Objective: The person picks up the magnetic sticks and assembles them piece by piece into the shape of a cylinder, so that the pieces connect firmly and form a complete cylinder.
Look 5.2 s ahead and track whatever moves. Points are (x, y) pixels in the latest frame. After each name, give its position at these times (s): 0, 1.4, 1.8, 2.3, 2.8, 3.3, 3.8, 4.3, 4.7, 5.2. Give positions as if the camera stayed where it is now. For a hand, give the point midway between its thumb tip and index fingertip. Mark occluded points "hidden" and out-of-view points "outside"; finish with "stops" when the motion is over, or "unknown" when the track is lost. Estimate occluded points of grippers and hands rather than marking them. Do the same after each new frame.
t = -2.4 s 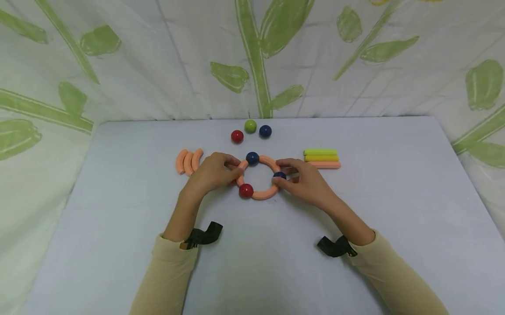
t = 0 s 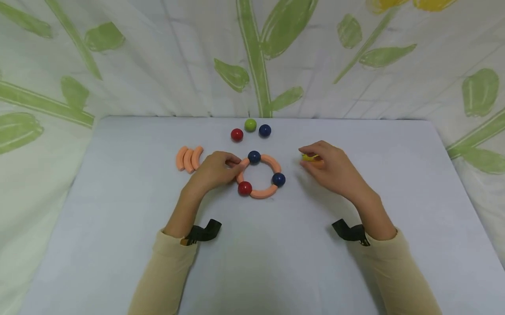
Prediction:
pink straight magnetic stick: (318, 164) (319, 168) (318, 172) (311, 170) (293, 170) (266, 167) (250, 173) (243, 179) stops
right hand: (298, 159) (305, 170) (305, 174) (297, 167) (283, 170) (263, 167) (246, 175) (239, 183) stops

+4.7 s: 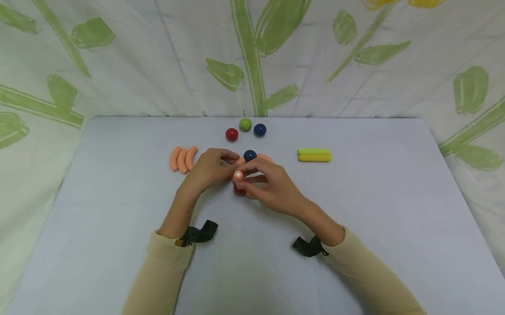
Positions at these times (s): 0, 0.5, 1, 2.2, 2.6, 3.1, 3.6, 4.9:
yellow magnetic stick: (315, 158) (315, 158) (315, 158) (315, 158) (314, 159) (312, 160) (310, 163) (260, 140)
left hand: (238, 161) (230, 169) (237, 186) (239, 194) (236, 192) (235, 192) (231, 190) (234, 187)
right hand: (235, 183) (236, 182) (236, 182) (297, 155) (303, 159) (307, 162) (304, 163) (256, 139)

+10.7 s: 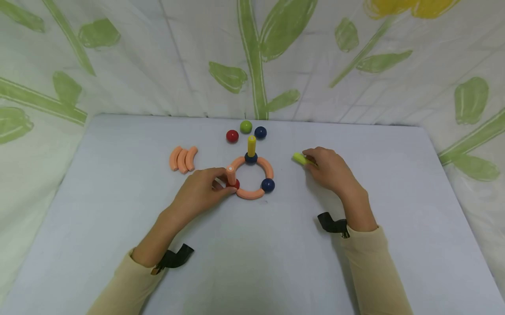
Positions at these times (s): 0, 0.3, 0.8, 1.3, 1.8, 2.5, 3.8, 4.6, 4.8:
lime green magnetic stick: (305, 161) (302, 158) (285, 159) (274, 173) (269, 176) stops
right hand: (301, 160) (298, 158) (280, 159) (269, 176) (265, 179) (266, 181) (266, 182) (287, 141) (276, 129)

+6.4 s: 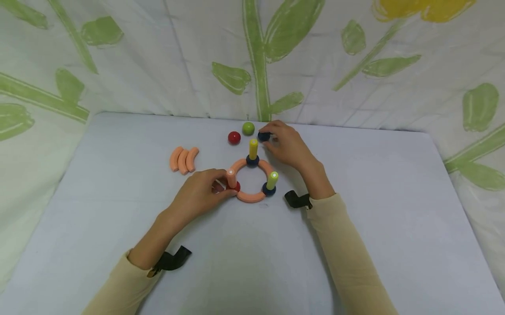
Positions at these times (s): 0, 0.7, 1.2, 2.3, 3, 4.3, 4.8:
dark blue magnetic ball: (264, 136) (267, 138) (267, 128) (255, 135) (253, 141) stops
right hand: (259, 138) (262, 140) (262, 130) (251, 141) (248, 145) stops

